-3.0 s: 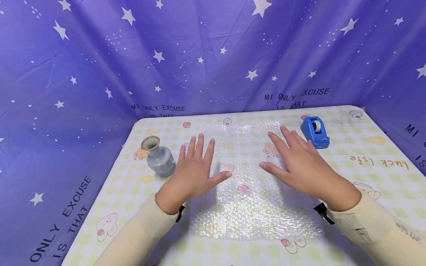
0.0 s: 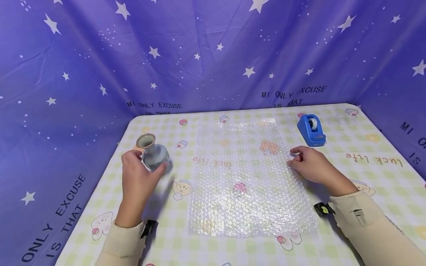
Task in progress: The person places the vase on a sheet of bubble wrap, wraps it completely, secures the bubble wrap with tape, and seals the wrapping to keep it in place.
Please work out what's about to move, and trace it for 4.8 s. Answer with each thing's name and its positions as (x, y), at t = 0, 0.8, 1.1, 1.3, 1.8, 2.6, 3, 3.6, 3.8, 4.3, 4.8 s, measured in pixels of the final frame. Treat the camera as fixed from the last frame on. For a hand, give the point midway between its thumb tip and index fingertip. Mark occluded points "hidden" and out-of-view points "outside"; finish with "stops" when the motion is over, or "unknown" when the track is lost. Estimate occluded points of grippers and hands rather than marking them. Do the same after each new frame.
pale blue ceramic vase: (153, 154) (154, 153) (155, 153) (154, 152) (154, 152) (158, 150) (170, 148) (181, 149) (186, 151) (199, 154) (212, 154)
left hand: (158, 160) (162, 155) (164, 155) (164, 155) (163, 154) (165, 155) (174, 153) (185, 155) (190, 157) (202, 160) (213, 159)

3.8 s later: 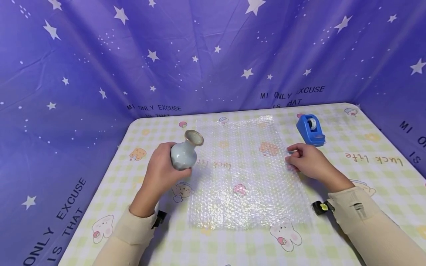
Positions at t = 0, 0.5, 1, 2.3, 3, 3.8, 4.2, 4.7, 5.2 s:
pale blue ceramic vase: (184, 153) (198, 155) (210, 156) (241, 180) (252, 196) (258, 205) (261, 206) (264, 208) (265, 208)
left hand: (189, 158) (200, 161) (211, 160) (239, 183) (249, 199) (251, 208) (254, 209) (257, 210) (258, 210)

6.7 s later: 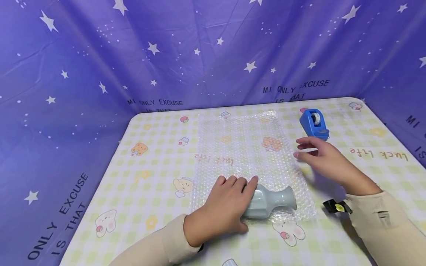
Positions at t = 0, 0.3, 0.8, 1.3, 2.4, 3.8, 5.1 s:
pale blue ceramic vase: (268, 201) (268, 201) (267, 200) (267, 200) (261, 191) (259, 187) (256, 184)
clear bubble wrap sheet: (246, 165) (246, 165) (246, 165) (245, 164) (245, 161) (246, 159) (246, 156)
left hand: (257, 203) (254, 205) (254, 200) (253, 193) (247, 196) (252, 195) (249, 188)
right hand: (302, 147) (299, 150) (295, 152) (286, 159) (271, 201) (269, 188) (265, 183)

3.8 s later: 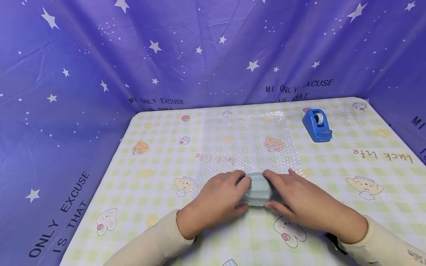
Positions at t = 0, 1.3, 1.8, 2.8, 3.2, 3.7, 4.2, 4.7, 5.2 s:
pale blue ceramic vase: (260, 188) (258, 185) (257, 183) (257, 181) stops
left hand: (253, 196) (250, 189) (250, 186) (253, 184) (253, 182) (251, 186) (250, 184) (248, 183) (250, 180)
right hand: (270, 189) (267, 184) (266, 181) (265, 178) (266, 176) (265, 176) (265, 175) (277, 201) (270, 193)

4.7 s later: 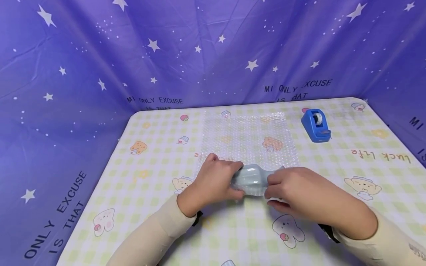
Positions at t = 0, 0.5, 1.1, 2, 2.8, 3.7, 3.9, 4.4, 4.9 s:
right hand: (276, 202) (269, 194) (270, 199) (272, 192) (273, 190) (271, 188) (271, 188) (264, 176) (264, 175)

